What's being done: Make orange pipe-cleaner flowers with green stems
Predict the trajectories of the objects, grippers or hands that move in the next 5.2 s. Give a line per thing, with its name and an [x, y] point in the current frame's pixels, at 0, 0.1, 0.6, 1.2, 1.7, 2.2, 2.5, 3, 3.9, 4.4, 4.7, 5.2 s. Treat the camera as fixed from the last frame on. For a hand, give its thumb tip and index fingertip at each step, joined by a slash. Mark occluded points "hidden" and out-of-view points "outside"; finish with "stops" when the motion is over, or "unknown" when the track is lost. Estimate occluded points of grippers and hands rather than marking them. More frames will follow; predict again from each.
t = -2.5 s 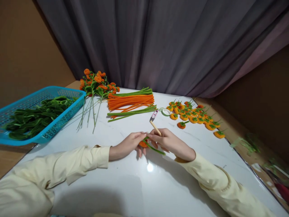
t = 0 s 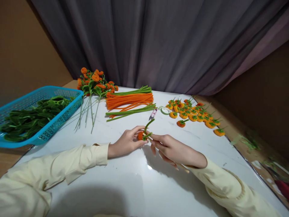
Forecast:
orange pipe-cleaner flower with green stem: [142, 136] [142, 136] [143, 136] [145, 134] [146, 135] [146, 134] [146, 133] [145, 130] [145, 144] [146, 147] stops
thin wooden stick: [168, 155] [168, 155] [168, 154] [155, 139] [155, 139] [154, 137] [153, 135] [161, 139] [167, 139] stops
left hand: [148, 143]/[147, 130] [148, 142]/[147, 130] [148, 142]/[147, 131] [147, 133]/[149, 131] [144, 127]/[150, 135] [148, 136]/[151, 133] [147, 132]/[151, 130] [144, 129]/[150, 127] [149, 137]/[148, 143] [149, 141]/[149, 145] stops
right hand: [153, 144]/[153, 151] [154, 144]/[152, 150] [150, 141]/[154, 149] [154, 138]/[147, 140] [157, 143]/[148, 143] [156, 141]/[146, 139] [155, 137]/[144, 134] [156, 135]/[150, 131] [157, 152]/[149, 148] [158, 154]/[151, 150] stops

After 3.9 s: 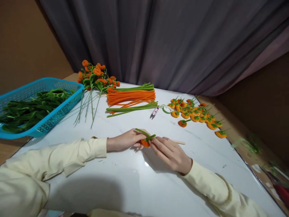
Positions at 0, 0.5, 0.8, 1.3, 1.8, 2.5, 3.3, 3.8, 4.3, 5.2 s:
orange pipe-cleaner flower with green stem: [146, 142] [146, 145] [146, 146] [146, 146] [149, 147] [151, 146] [152, 146] [152, 146] [153, 136] [154, 143]
left hand: [150, 135]/[149, 141] [150, 139]/[149, 143] [150, 138]/[149, 143] [151, 140]/[150, 142] [151, 141]/[153, 147] [150, 142]/[155, 138] [154, 145]/[153, 145] [151, 151]/[159, 145] [153, 136]/[156, 133] [154, 142]/[157, 141]
right hand: [157, 150]/[149, 146] [158, 153]/[151, 149] [159, 155]/[150, 149] [159, 154]/[150, 149] [162, 157]/[153, 152] [162, 154]/[155, 147] [162, 148]/[156, 149] [156, 145]/[159, 152] [160, 137]/[158, 138] [164, 141]/[160, 144]

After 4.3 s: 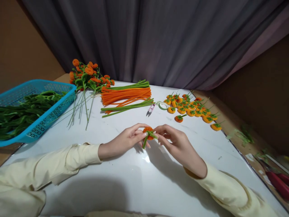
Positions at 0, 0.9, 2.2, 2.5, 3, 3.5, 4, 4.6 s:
orange pipe-cleaner flower with green stem: [149, 134] [150, 141] [150, 143] [150, 142] [147, 140] [147, 144] [148, 150] [151, 144]
left hand: [149, 134]/[152, 130] [150, 140]/[153, 138] [150, 142]/[151, 140] [149, 139]/[155, 137] [150, 145]/[152, 138] [150, 148]/[150, 144] [149, 153]/[150, 149] [147, 143]/[153, 140]
right hand: [156, 134]/[154, 135] [159, 138]/[155, 142] [160, 142]/[154, 144] [160, 140]/[153, 141] [153, 147]/[152, 147] [156, 149]/[154, 153] [160, 152]/[156, 156] [156, 147]/[156, 148]

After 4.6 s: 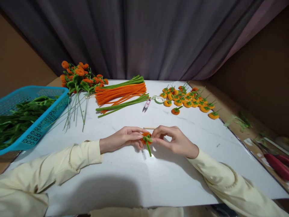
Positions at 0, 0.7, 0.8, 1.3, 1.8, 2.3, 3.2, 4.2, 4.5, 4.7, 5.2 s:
orange pipe-cleaner flower with green stem: [147, 138] [146, 136] [146, 137] [147, 146] [145, 148] [144, 141] [145, 135] [146, 145] [146, 145] [145, 145] [146, 147]
left hand: [143, 137]/[149, 134] [147, 137]/[151, 136] [147, 138]/[151, 137] [148, 143]/[151, 141] [149, 144]/[152, 146] [145, 137]/[148, 136] [143, 140]/[150, 131] [147, 141]/[148, 142] stops
right hand: [151, 140]/[153, 141] [148, 147]/[145, 146] [148, 147]/[144, 146] [148, 136]/[153, 137] [147, 137]/[152, 139] [154, 134]/[153, 137] [146, 136]/[146, 140] [154, 149]/[152, 147] [155, 147]/[150, 144] [153, 147]/[151, 147] [151, 148]/[152, 150]

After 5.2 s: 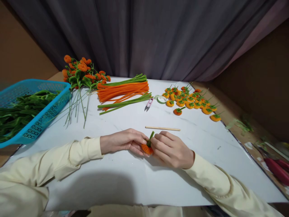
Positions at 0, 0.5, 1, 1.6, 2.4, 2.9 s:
orange pipe-cleaner flower with green stem: [147, 148] [147, 152] [147, 149] [148, 150] [140, 131] [140, 131]
left hand: [148, 142]/[149, 142] [147, 146]/[153, 138] [147, 143]/[150, 142] [140, 161]/[149, 157] [142, 127]/[143, 128] [143, 126]/[143, 128]
right hand: [152, 149]/[153, 151] [155, 151]/[153, 152] [154, 149]/[158, 152] [151, 161]/[149, 173] [147, 135]/[147, 140] [148, 133]/[145, 142]

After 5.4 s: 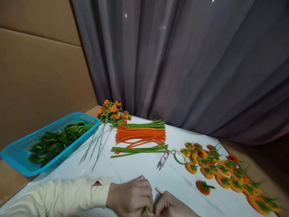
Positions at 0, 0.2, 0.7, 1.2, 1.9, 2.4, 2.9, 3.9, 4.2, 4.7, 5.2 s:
orange pipe-cleaner flower with green stem: [146, 212] [148, 208] [156, 189] [157, 190] [158, 182] [156, 187] [157, 186] [156, 190] [161, 179] [160, 195] [161, 182]
left hand: [149, 216]/[146, 214] [157, 210]/[148, 207] [165, 189]/[162, 190] [159, 188]/[161, 188] [159, 179]/[157, 179] [158, 186]/[156, 183] [155, 175]/[156, 181] [153, 178]/[157, 190] [155, 183]/[165, 170] [165, 186]/[167, 196] [162, 177]/[160, 178]

